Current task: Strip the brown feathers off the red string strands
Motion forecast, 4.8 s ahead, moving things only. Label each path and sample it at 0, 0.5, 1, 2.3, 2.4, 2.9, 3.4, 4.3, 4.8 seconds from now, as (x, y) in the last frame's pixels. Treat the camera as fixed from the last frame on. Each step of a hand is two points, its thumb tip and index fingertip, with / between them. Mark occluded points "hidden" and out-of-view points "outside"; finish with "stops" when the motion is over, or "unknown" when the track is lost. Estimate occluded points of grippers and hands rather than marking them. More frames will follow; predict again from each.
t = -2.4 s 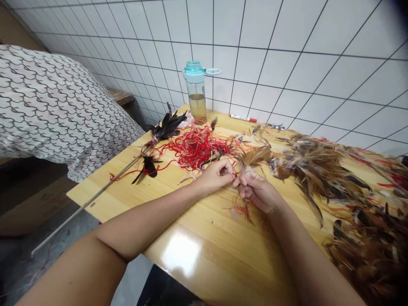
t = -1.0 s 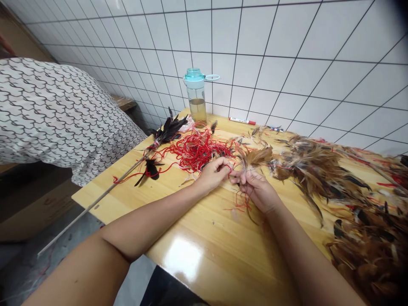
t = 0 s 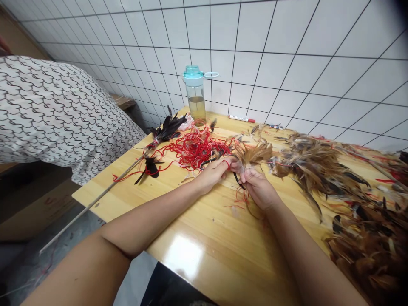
brown feather bunch: (252, 157) (247, 158) (249, 160) (249, 156) (248, 156) (244, 157) (243, 159) (255, 156) (242, 179)
short red string strand: (229, 164) (228, 167) (229, 166) (228, 168) (228, 168) (230, 174) (236, 180) (242, 171) hidden
left hand: (232, 160)/(235, 167) (231, 164)/(230, 172) (239, 168)/(236, 178) (234, 161)/(234, 172) (235, 162)/(234, 172) (240, 175)/(238, 183) (235, 167)/(235, 174) (234, 172)/(234, 177) (237, 180)/(235, 182)
right hand: (245, 169)/(245, 182) (240, 173)/(242, 186) (241, 178)/(242, 191) (240, 171)/(241, 183) (241, 171)/(241, 182) (238, 173)/(240, 186) (240, 176)/(245, 189) (249, 165)/(251, 175) (242, 182)/(241, 185)

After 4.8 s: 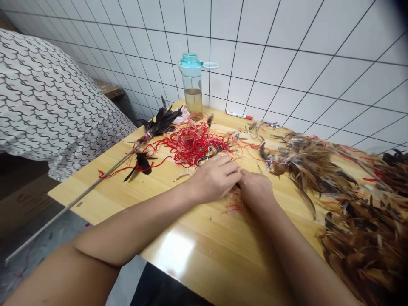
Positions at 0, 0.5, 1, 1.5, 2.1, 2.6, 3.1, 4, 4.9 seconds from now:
brown feather bunch: (241, 177) (237, 163) (241, 155) (248, 153) (245, 156) (239, 161) (231, 167) (245, 154) (240, 158)
short red string strand: hidden hidden hidden (243, 170) (243, 171) hidden hidden (240, 172) (233, 173)
left hand: (237, 178)/(234, 180) (229, 169)/(230, 172) (238, 177)/(236, 182) (233, 173)/(233, 178) (235, 176)/(234, 180) (241, 185)/(236, 186) (229, 169)/(227, 171) (237, 173)/(235, 178) (234, 171)/(239, 173)
right hand: (241, 180)/(239, 183) (236, 174)/(238, 185) (243, 170)/(241, 178) (242, 166)/(245, 175) (240, 168)/(242, 177) (240, 178)/(239, 180) (229, 180)/(233, 190) (235, 172)/(241, 179) (232, 179)/(240, 185)

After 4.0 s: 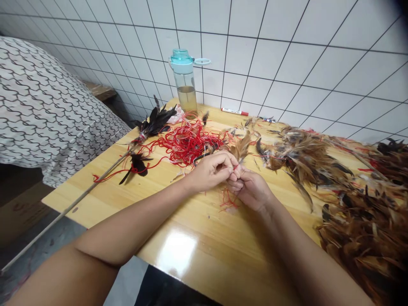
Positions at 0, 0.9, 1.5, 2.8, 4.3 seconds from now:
short red string strand: (235, 168) (229, 170) (228, 176) (233, 172) (233, 166)
left hand: (233, 170)/(231, 175) (230, 168)/(235, 169) (232, 170)/(234, 172) (227, 170)/(233, 169) (233, 162)/(230, 162)
right hand: (231, 169)/(238, 176) (228, 176)/(236, 181) (230, 170)/(235, 184) (225, 171)/(232, 181) (232, 167)/(238, 184)

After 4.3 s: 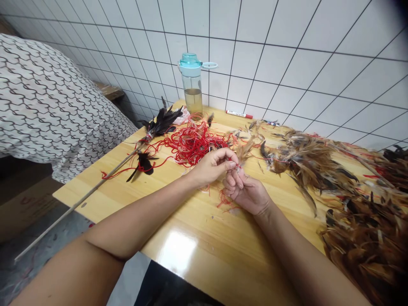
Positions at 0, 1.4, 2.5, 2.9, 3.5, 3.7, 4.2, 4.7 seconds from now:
brown feather bunch: (242, 156) (241, 158) (243, 161) (239, 169) (230, 174) (231, 175) (232, 176) (236, 172)
left hand: (239, 164)/(236, 164) (233, 166)/(241, 168) (232, 166)/(237, 165) (228, 164)/(235, 165) (229, 167)/(236, 171) (229, 167)/(235, 172) (230, 169)/(233, 171) (228, 170)/(226, 170)
right hand: (237, 169)/(242, 186) (231, 168)/(237, 183) (232, 166)/(233, 184) (223, 171)/(222, 186) (234, 172)/(235, 171) (233, 172)/(235, 171) (235, 172)/(236, 172) (241, 174)/(244, 174)

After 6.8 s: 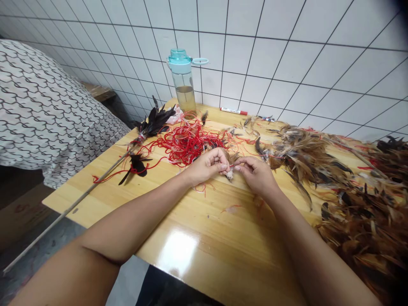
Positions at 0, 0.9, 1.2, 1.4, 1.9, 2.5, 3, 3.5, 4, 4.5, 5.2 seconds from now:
brown feather bunch: (231, 167) (230, 174) (229, 177) (231, 176) (229, 177) (230, 178) (230, 174) (234, 169) (228, 154) (229, 152) (227, 157)
left hand: (232, 167)/(224, 165) (232, 167)/(225, 165) (233, 167)/(225, 166) (235, 171)/(227, 169) (233, 171)/(228, 169) (231, 173)/(230, 172) (232, 168)/(228, 167) (235, 164)/(232, 173) (236, 167)/(232, 168) (233, 165)/(227, 163) (232, 169)/(225, 170)
right hand: (236, 167)/(233, 165) (236, 172)/(232, 176) (233, 178)/(231, 181) (237, 176)/(232, 178) (240, 174)/(237, 176) (239, 175)/(237, 177) (241, 170)/(240, 172) (241, 166)/(240, 169) (239, 165)/(235, 160) (227, 170)/(228, 171) (228, 174)/(227, 176)

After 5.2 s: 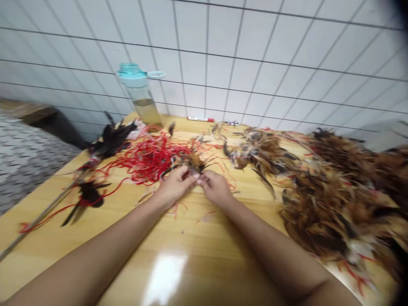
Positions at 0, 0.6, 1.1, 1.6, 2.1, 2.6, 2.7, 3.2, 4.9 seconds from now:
brown feather bunch: (196, 165) (217, 146) (388, 233) (343, 230) hidden hidden hidden hidden hidden
left hand: (201, 176)/(195, 178) (201, 175)/(200, 172) (203, 180)/(200, 176) (202, 181)/(199, 178) (201, 180)/(200, 178) (222, 162)/(224, 163) (226, 161)/(227, 159) (216, 144)/(215, 147) (271, 170)/(270, 161)
right hand: (199, 181)/(199, 184) (219, 173)/(221, 176) outside (381, 262)/(377, 266) (359, 234)/(357, 233) (219, 191)/(217, 193) (222, 190)/(219, 192) (231, 180)/(228, 183) unknown

